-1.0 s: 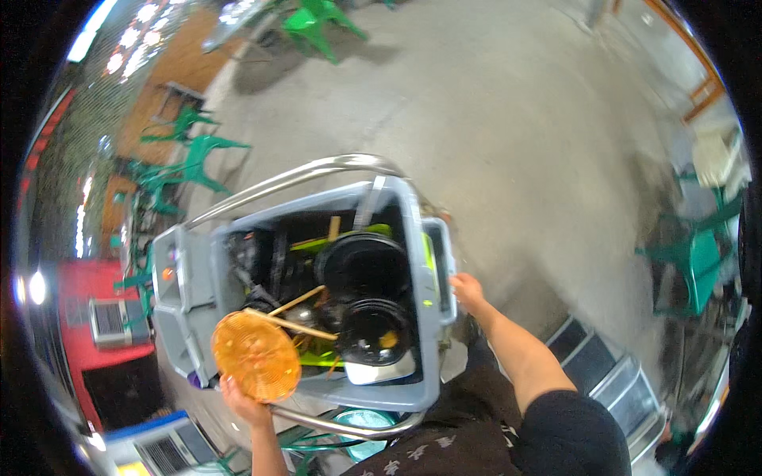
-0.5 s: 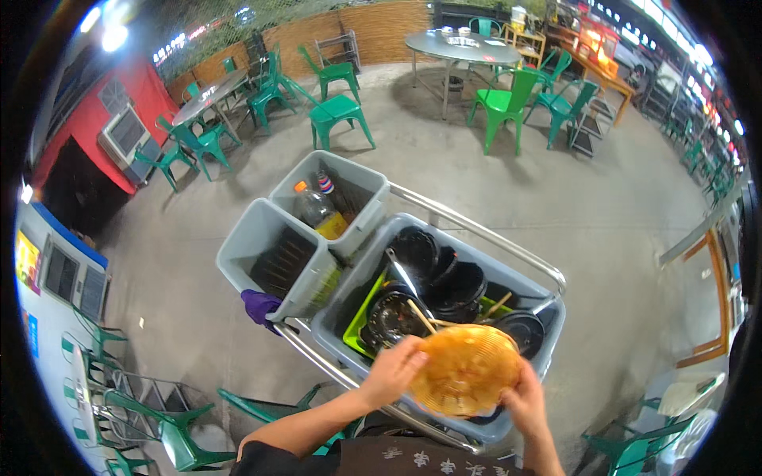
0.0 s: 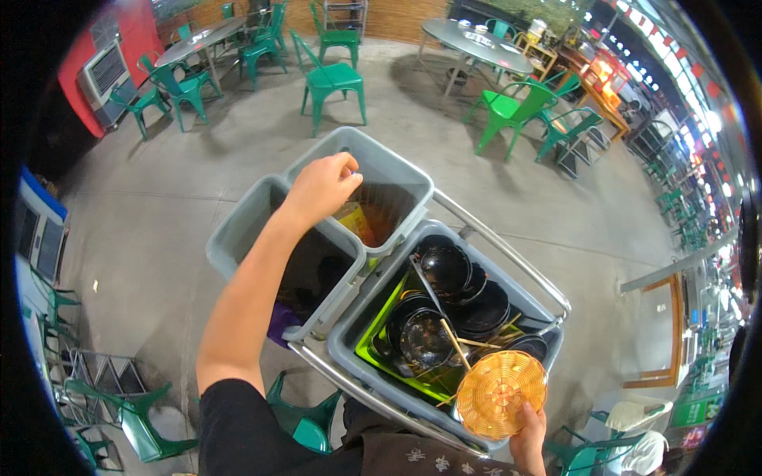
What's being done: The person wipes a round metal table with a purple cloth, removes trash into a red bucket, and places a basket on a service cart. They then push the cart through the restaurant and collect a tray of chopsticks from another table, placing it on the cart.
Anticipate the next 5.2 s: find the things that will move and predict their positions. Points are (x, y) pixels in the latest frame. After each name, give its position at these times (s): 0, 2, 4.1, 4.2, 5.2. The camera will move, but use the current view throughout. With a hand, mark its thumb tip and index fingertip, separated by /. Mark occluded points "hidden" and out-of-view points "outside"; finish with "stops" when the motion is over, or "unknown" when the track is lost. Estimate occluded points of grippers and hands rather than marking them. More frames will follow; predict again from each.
round wicker basket: (501, 394) (556, 441) (659, 203) (658, 201) (633, 146)
left hand: (357, 178)/(352, 172) (507, 319)/(514, 310) (650, 174)/(649, 169) (647, 170)/(646, 165) (591, 147)/(591, 150)
right hand: (527, 403)/(524, 389) (567, 449)/(563, 441) (663, 209)/(661, 205) (663, 207)/(662, 204) (638, 149)/(636, 147)

